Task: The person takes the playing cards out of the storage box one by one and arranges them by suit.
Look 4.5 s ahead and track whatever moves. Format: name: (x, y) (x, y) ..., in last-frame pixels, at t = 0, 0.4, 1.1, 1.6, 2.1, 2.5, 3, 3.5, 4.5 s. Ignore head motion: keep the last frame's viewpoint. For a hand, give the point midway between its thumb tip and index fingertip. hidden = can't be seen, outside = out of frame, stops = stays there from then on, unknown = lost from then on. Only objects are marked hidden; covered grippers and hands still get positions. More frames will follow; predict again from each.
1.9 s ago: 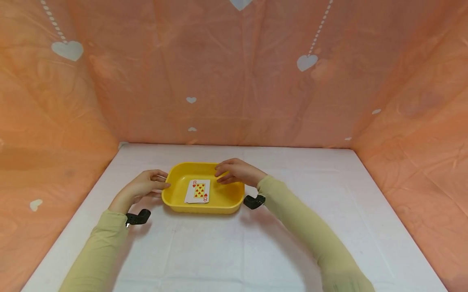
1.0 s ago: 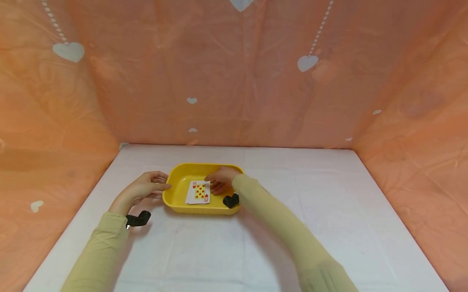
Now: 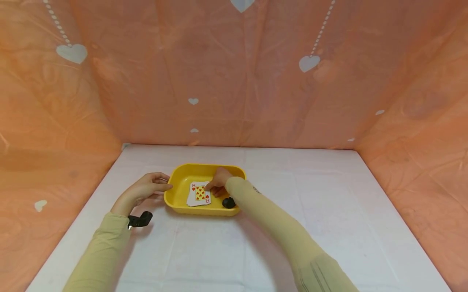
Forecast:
ten of hearts playing card: (201, 193) (204, 194) (208, 194) (207, 190) (208, 177) (228, 158) (254, 160) (254, 170) (255, 171)
right hand: (204, 189) (205, 189) (206, 189) (207, 182) (209, 169) (231, 151) (258, 155) (258, 164) (261, 167)

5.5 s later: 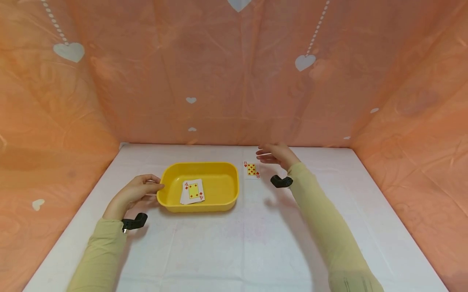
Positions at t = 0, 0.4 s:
right hand: (256, 147) (240, 144)

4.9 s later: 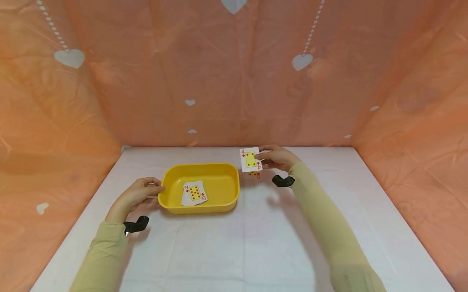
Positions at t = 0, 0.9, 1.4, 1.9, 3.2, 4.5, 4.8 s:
four of diamonds playing card: (251, 160) (274, 169) (272, 170) (273, 170) (269, 171) stops
right hand: (253, 155) (276, 164) (275, 166) (276, 166) (275, 159) (201, 171) (197, 181)

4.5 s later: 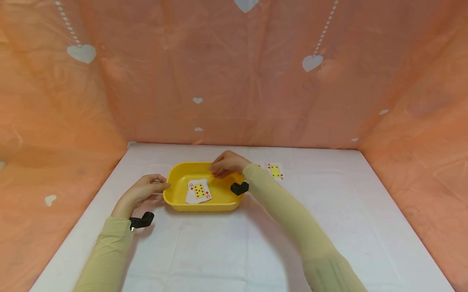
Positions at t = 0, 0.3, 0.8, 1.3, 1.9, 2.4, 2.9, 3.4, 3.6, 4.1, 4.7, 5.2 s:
ten of diamonds playing card: (200, 191) (200, 191) (199, 191) (200, 192) (201, 191) (203, 188) (203, 186) (203, 175) (209, 169) (232, 160) (264, 158) (283, 161)
right hand: (207, 169) (202, 180) (202, 187) (203, 188) (203, 190) (205, 187) (204, 182) (204, 171) (210, 165) (234, 155) (266, 156) (285, 159)

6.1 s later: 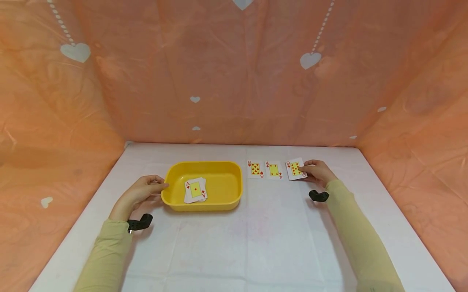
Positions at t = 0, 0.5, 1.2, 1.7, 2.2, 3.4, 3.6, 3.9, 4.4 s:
right hand: (298, 167) (297, 168) (298, 170) (298, 170) (299, 170) (300, 157) (297, 153) (285, 149) (255, 145)

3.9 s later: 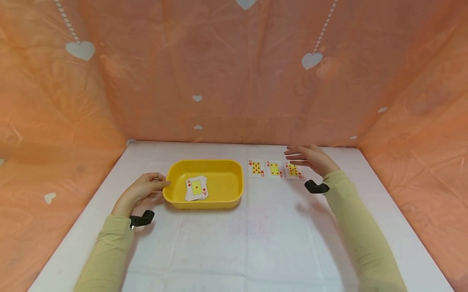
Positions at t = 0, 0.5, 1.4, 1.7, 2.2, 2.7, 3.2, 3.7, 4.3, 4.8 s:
ace of diamonds playing card: (197, 187) (197, 187) (197, 187) (197, 187) (197, 187) (198, 188) (201, 185) (201, 182) (205, 169) (229, 156)
right hand: (286, 148) (257, 144) (206, 169) (202, 178) (198, 183) (199, 184) (203, 185) (203, 180) (203, 167) (228, 154)

